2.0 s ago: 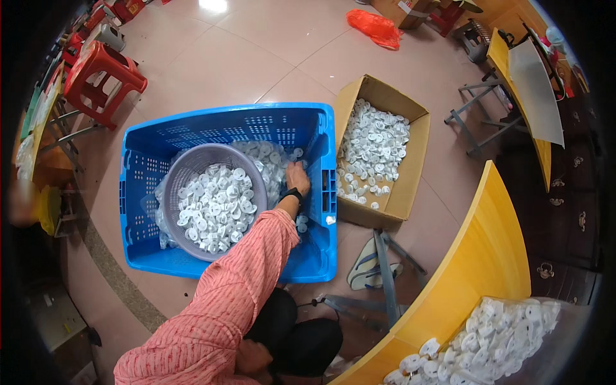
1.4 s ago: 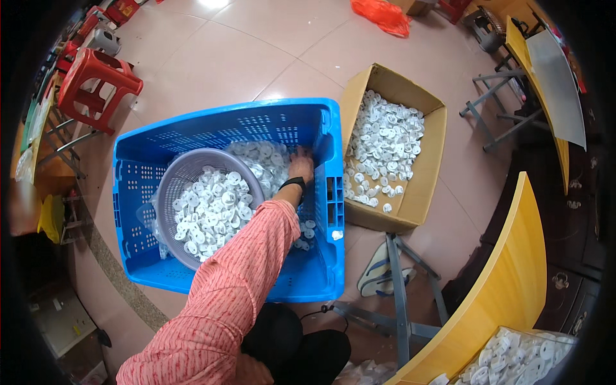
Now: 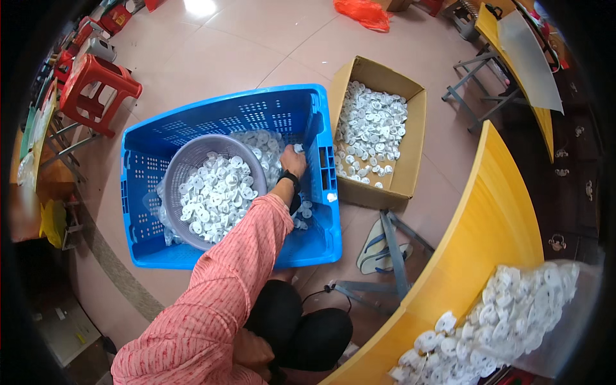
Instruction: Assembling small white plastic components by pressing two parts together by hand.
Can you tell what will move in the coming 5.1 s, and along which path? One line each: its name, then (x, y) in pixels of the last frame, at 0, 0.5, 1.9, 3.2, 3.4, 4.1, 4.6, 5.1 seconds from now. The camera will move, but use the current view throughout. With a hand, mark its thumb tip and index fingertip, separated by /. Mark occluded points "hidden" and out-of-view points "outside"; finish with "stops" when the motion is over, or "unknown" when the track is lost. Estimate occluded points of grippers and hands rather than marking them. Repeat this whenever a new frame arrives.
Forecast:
white round plastic disc: (298, 148) (298, 153) outside outside outside outside outside outside
white round plastic disc: hidden (300, 158) hidden outside stops
left hand: (299, 153)/(297, 148) (297, 161)/(302, 151) outside outside outside/(336, 384) outside outside outside
right hand: (233, 318)/(239, 309) (211, 336)/(219, 324) outside outside outside outside outside outside

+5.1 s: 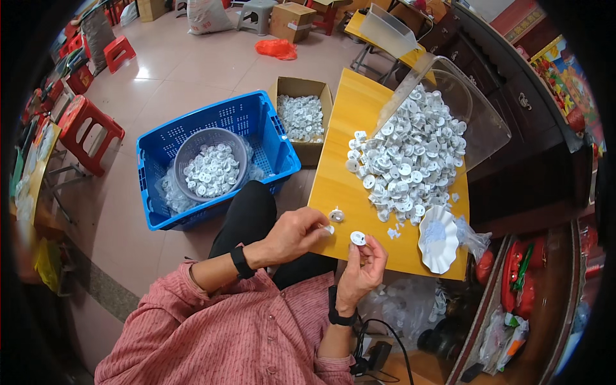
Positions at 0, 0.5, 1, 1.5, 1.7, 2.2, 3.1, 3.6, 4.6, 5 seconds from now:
white round plastic disc: (358, 238) (354, 232) (327, 222) (328, 226) (328, 227) (328, 227) (337, 235) (336, 240) (355, 228) (356, 235)
white round plastic disc: (329, 230) (333, 230) (332, 205) (214, 170) hidden hidden hidden hidden hidden hidden
white round plastic disc: (337, 215) (337, 214) (329, 208) (214, 170) hidden hidden hidden hidden hidden hidden
tiny white plastic insert: hidden hidden hidden hidden hidden hidden (376, 264) (355, 257) (364, 237) hidden
left hand: (326, 231)/(325, 224) (337, 217)/(333, 205) (330, 201)/(329, 206) (215, 158)/(218, 159) (198, 140)/(200, 144) (306, 218)/(304, 212) (335, 236)/(340, 224) (326, 228)/(342, 228) (344, 222)/(358, 215) (345, 233)/(359, 225)
right hand: (354, 245)/(369, 238) (351, 241)/(366, 232) (329, 230)/(342, 218) (335, 240)/(338, 231) (371, 250)/(373, 245) (385, 251)/(389, 243) (374, 270)/(380, 263) (354, 259)/(358, 259) (367, 242)/(368, 238) (362, 242)/(363, 240)

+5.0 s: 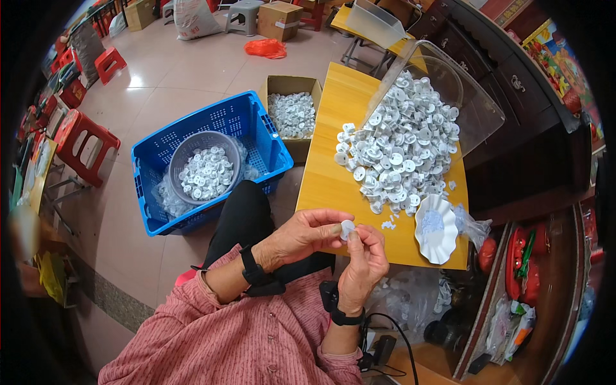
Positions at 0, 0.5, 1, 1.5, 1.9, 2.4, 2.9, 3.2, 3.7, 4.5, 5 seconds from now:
white round plastic disc: (347, 229) (340, 228) (338, 228) (331, 224) (260, 156) hidden hidden hidden hidden hidden hidden
white round plastic disc: hidden hidden hidden hidden hidden hidden hidden hidden hidden (335, 160) (330, 205)
left hand: (336, 227)/(350, 218) (337, 235)/(346, 221) (334, 234)/(344, 221) (323, 220)/(335, 213) (250, 153)/(258, 148) (176, 130)/(205, 135) (256, 132)/(273, 137) (302, 151)/(297, 137) (370, 85)/(369, 82) (335, 167)/(342, 152) (333, 212)/(336, 194)
right hand: (353, 235)/(354, 233) (345, 235)/(347, 234) (344, 235)/(348, 233) (347, 234)/(345, 230) (306, 248)/(308, 247) (252, 251)/(258, 236) (244, 253)/(254, 230) (254, 251)/(262, 230) (255, 261)/(258, 246) (377, 243)/(380, 234) (390, 247)/(393, 236)

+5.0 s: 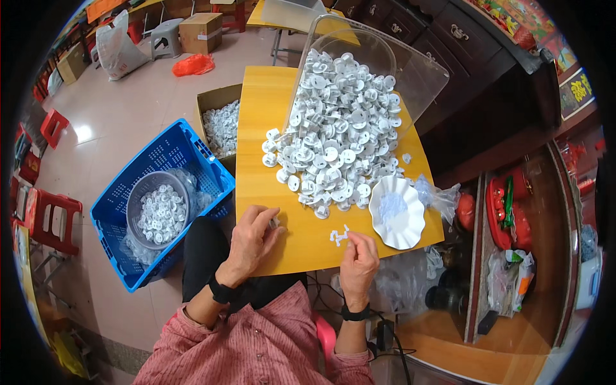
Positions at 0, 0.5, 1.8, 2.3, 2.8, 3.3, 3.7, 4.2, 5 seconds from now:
white round plastic disc: (273, 223) (275, 231) (285, 241) (298, 250) (299, 257) (300, 259) (300, 258) (300, 262) (293, 257)
tiny white plastic insert: hidden (330, 245) (344, 260) (315, 263) (308, 262) (309, 263) hidden hidden hidden
left hand: (279, 229)/(276, 211) (278, 235)/(276, 218) (287, 247)/(289, 232) (295, 256)/(302, 238) (293, 262)/(303, 244) (290, 261)/(302, 246) (291, 262)/(300, 246) (295, 270)/(304, 253) (289, 264)/(297, 250)
right hand: (351, 246)/(350, 235) (342, 257)/(337, 245) (347, 267)/(349, 262) (320, 267)/(321, 265) (309, 266)/(314, 264) (309, 266)/(313, 265) (307, 269)/(313, 267) (306, 269)/(311, 268) (300, 264)/(303, 264)

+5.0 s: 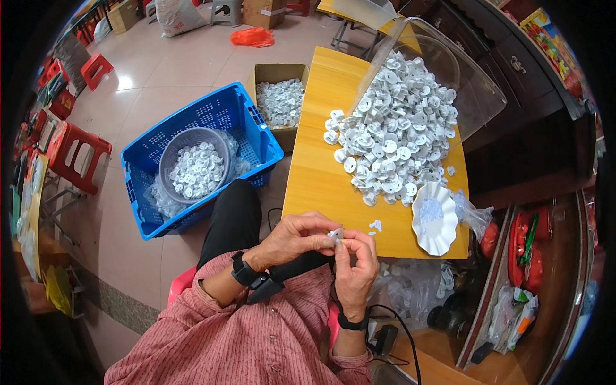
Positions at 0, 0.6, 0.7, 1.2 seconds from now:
white round plastic disc: (335, 235) (335, 233) (319, 214) hidden
left hand: (330, 241)/(341, 229) (328, 236)/(337, 226) (314, 219)/(322, 208) (203, 151)/(197, 147)

